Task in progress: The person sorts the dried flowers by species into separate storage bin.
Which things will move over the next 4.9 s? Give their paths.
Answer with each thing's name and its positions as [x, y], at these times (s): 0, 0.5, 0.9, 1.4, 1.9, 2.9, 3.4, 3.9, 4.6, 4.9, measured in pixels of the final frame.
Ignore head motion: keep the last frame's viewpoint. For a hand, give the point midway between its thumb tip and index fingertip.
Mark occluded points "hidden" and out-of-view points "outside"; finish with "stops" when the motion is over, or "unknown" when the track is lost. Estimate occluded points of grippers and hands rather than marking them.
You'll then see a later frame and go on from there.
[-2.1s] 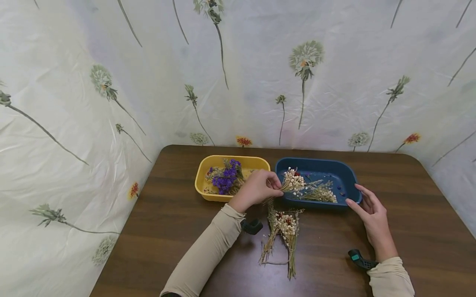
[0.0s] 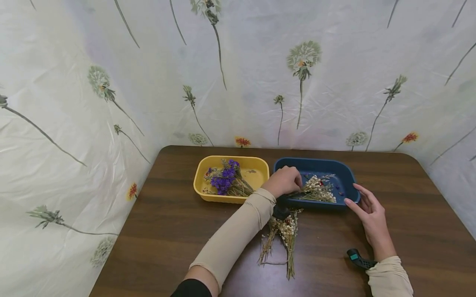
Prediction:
white and red dried flower bunch with green sprig: [273, 230] [273, 230] [273, 230] [273, 230] [273, 230] [273, 229] [275, 227] [281, 224] [286, 232] [286, 232]
left hand: [308, 187] [302, 184] [291, 191] [283, 207] [276, 226] [278, 235] [277, 231] [281, 230] [283, 237] [283, 235]

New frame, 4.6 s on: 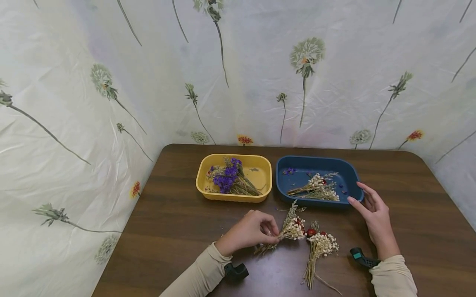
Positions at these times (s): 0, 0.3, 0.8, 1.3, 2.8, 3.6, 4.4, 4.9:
white and red dried flower bunch with green sprig: [289, 231] [289, 231] [291, 225] [293, 207] [310, 178] stops
left hand: [285, 236] [286, 234] [287, 229] [289, 211] [309, 181] [308, 181] [314, 185] [316, 208]

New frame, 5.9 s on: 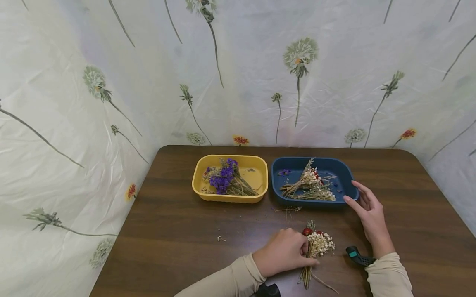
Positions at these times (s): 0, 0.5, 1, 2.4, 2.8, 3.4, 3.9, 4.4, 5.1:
white and red dried flower bunch with twine: [316, 247] [313, 246] [312, 244] [312, 232] [314, 214] [316, 186] [317, 181] [318, 186] [318, 186]
left hand: [316, 255] [312, 250] [306, 244] [306, 230] [310, 214] [313, 190] [314, 182] stops

